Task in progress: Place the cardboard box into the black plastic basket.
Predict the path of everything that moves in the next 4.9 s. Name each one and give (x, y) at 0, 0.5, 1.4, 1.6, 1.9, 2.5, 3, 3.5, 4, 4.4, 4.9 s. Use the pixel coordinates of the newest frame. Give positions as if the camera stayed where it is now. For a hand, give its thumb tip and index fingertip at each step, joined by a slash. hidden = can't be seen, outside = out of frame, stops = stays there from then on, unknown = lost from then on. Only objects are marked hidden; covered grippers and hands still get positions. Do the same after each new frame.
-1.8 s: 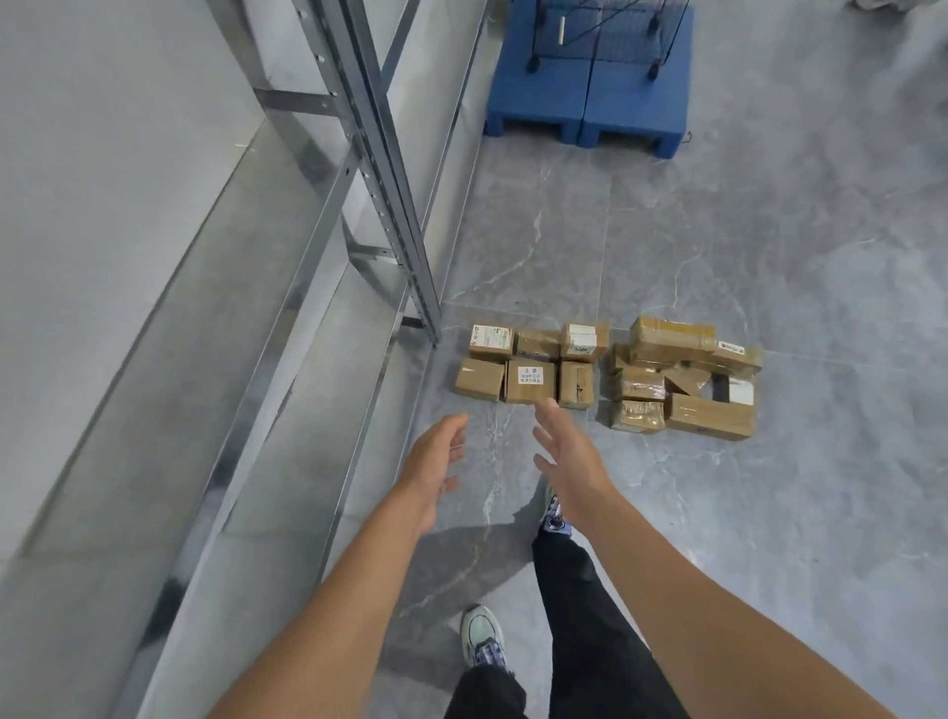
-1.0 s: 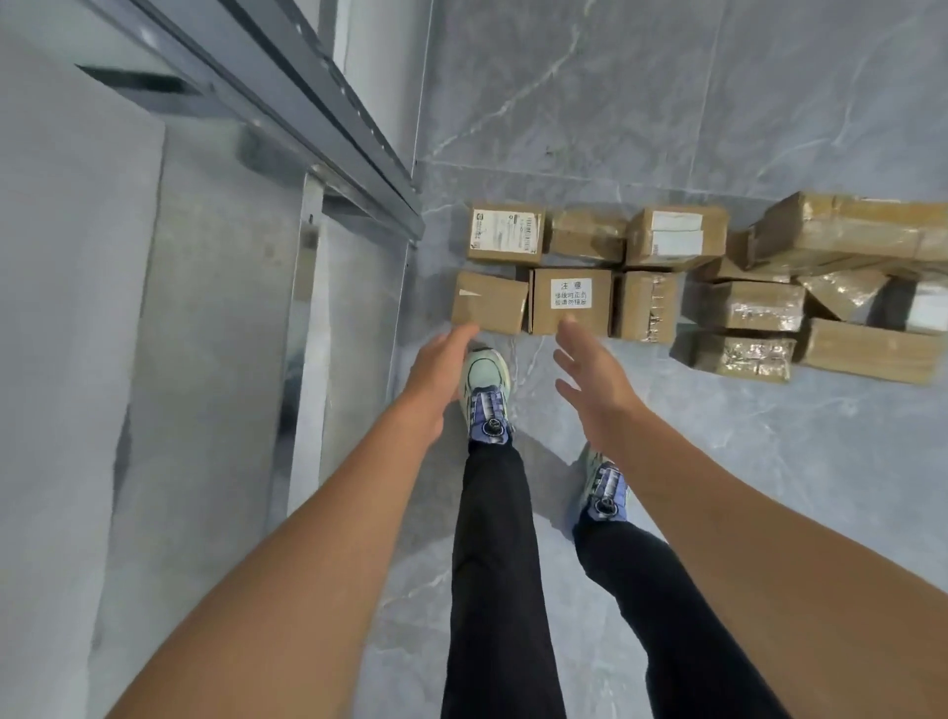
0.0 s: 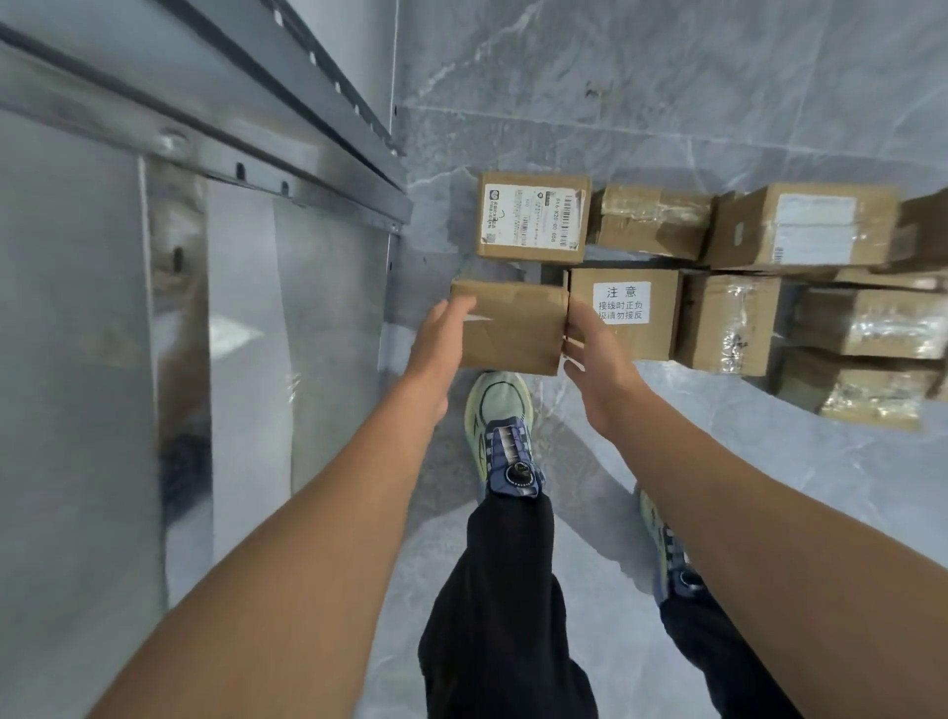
small plain cardboard box: (510, 326) (526, 574) hidden hidden hidden hidden outside outside outside outside outside
left hand: (478, 293)/(473, 305) outside unknown

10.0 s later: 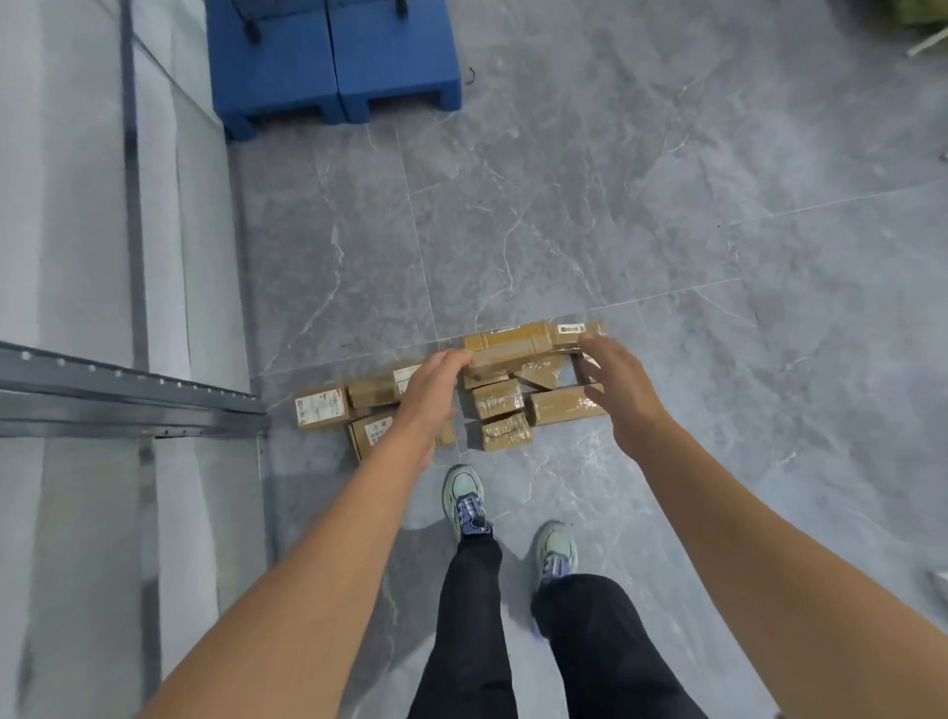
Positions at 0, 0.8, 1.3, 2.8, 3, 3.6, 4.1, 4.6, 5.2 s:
long cardboard box with yellow tape: (508, 347) (509, 348) (507, 346) outside outside hidden hidden hidden hidden
right hand: (581, 338)/(576, 337) (546, 325)/(550, 333) (541, 319)/(544, 329) unknown

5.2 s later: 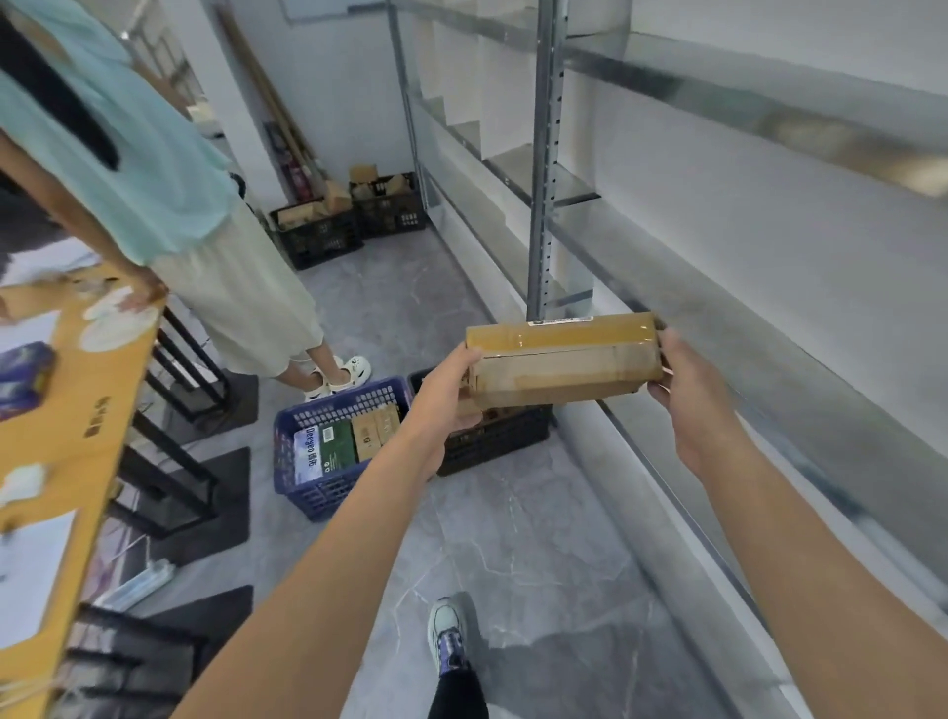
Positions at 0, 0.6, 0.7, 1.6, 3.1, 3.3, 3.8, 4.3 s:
long cardboard box with yellow tape: (563, 360) (454, 290) (450, 288) (459, 321) (465, 423) (466, 426) stops
left hand: (477, 349)/(491, 348) (401, 296)/(417, 300) (400, 291)/(414, 298) (426, 321)/(431, 330) (449, 418)/(439, 432) stops
right hand: (664, 332)/(634, 330) (524, 279)/(514, 288) (515, 277)/(511, 286) (495, 311)/(488, 319) (481, 410)/(487, 414) (485, 414)/(488, 414) (480, 420)/(483, 425) (477, 422)/(480, 427)

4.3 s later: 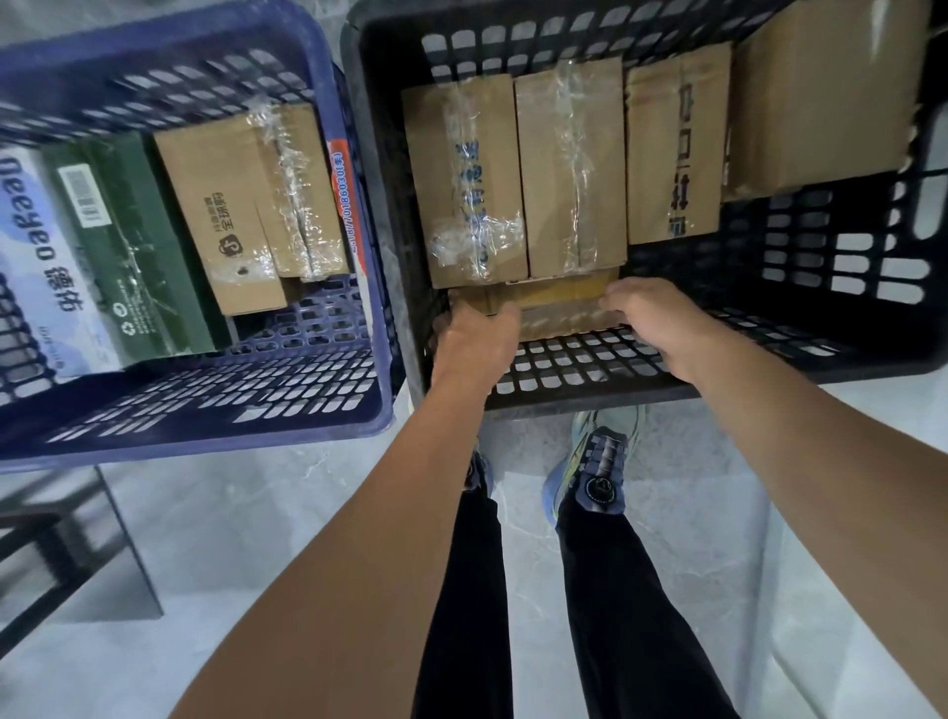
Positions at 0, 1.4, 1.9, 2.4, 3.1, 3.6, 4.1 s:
long cardboard box with yellow tape: (536, 304) (579, 416) (579, 416) (579, 416) hidden hidden hidden

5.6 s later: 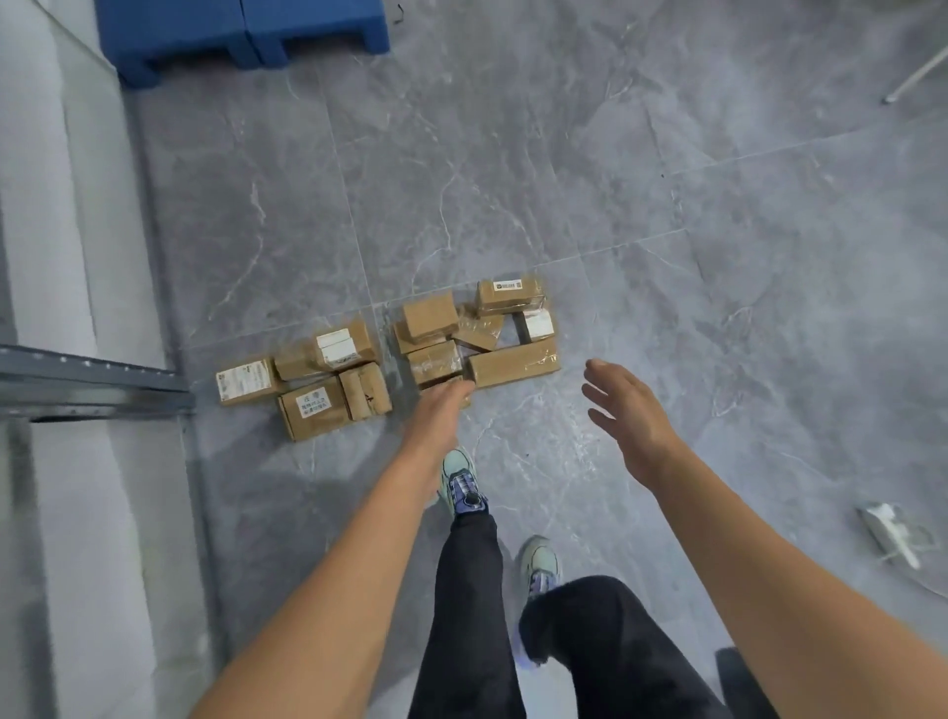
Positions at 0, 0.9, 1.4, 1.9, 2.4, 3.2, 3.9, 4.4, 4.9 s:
long plain cardboard box: (514, 363) (516, 363) (523, 369) (516, 300) (406, 28) hidden hidden hidden hidden
left hand: (470, 383)/(470, 381) (494, 352)/(480, 362) (495, 361)/(487, 369) (471, 294)/(450, 294) outside unknown
right hand: (595, 367)/(586, 366) (556, 338)/(556, 349) (560, 341)/(561, 351) (582, 256)/(565, 269) outside unknown

